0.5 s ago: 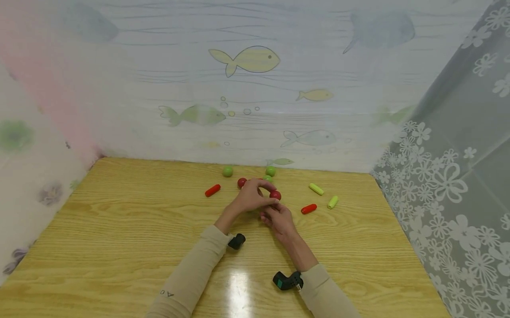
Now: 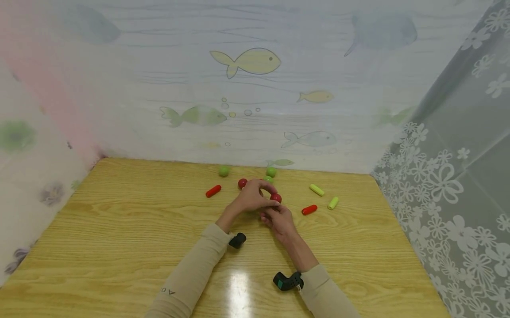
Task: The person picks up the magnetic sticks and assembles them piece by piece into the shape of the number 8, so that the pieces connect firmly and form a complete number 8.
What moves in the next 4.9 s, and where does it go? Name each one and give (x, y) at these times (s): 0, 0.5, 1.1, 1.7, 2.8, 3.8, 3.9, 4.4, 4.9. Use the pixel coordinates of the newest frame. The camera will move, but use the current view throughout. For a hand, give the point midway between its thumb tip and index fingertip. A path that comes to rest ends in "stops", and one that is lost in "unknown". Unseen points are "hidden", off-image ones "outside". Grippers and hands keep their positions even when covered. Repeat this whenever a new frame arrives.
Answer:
green magnetic ball: hidden hidden (249, 208) (248, 207) (248, 207) (235, 210) stops
yellow magnetic stick: hidden hidden (262, 203) (263, 204) (263, 205) (250, 209) stops
dark red magnetic ball: (276, 199) (276, 200) (275, 200) (276, 203) (275, 203) (263, 209) stops
red magnetic stick: (214, 191) (214, 191) (214, 191) (214, 191) hidden (201, 191) (200, 191) (197, 195) (209, 198)
pink magnetic stick: hidden hidden hidden hidden (244, 195) (232, 197) stops
dark red magnetic ball: (242, 184) (243, 183) hidden hidden (241, 184) (231, 186) stops
red magnetic stick: hidden hidden hidden (257, 182) (254, 182) (245, 185) stops
green magnetic ball: (269, 180) (269, 181) (268, 182) (268, 181) (267, 181) (257, 185) stops
left hand: (276, 199) (274, 197) (264, 192) (252, 188) (232, 179) (203, 189) (202, 190) (199, 197) (204, 195)
right hand: (262, 205) (262, 205) (269, 200) (270, 206) (276, 202) (262, 209) stops

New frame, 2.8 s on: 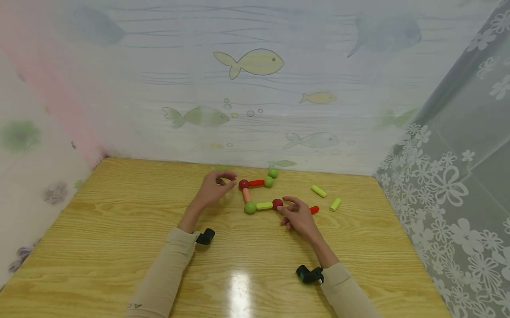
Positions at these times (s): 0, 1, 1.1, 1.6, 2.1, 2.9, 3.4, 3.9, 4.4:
green magnetic ball: (250, 208) (237, 211) (237, 211) (236, 211) (236, 212) (229, 209) (224, 207) (225, 208) hidden
yellow magnetic stick: (265, 206) (251, 210) (251, 210) (250, 210) (252, 212) (244, 209) (239, 207) stops
dark red magnetic ball: (277, 204) (265, 209) (265, 209) (264, 209) (266, 212) (259, 210) (254, 208) stops
red magnetic stick: hidden (206, 191) (205, 191) (202, 195) (208, 197) (229, 197) (242, 192) (250, 193) (253, 194)
pink magnetic stick: (246, 195) (234, 197) (234, 197) (234, 197) (234, 199) hidden hidden hidden hidden
dark red magnetic ball: (243, 185) (233, 186) (233, 187) (233, 186) (233, 186) hidden hidden (223, 178) (223, 179)
red magnetic stick: (256, 183) (246, 185) (246, 185) (246, 186) (248, 187) (244, 184) stops
green magnetic ball: (269, 182) (259, 185) (259, 185) (259, 186) (262, 187) (256, 184) stops
left hand: (234, 180) (205, 189) (204, 190) (201, 197) (206, 195) (226, 191) (239, 187) (248, 188) (249, 190)
right hand: (278, 202) (264, 210) stops

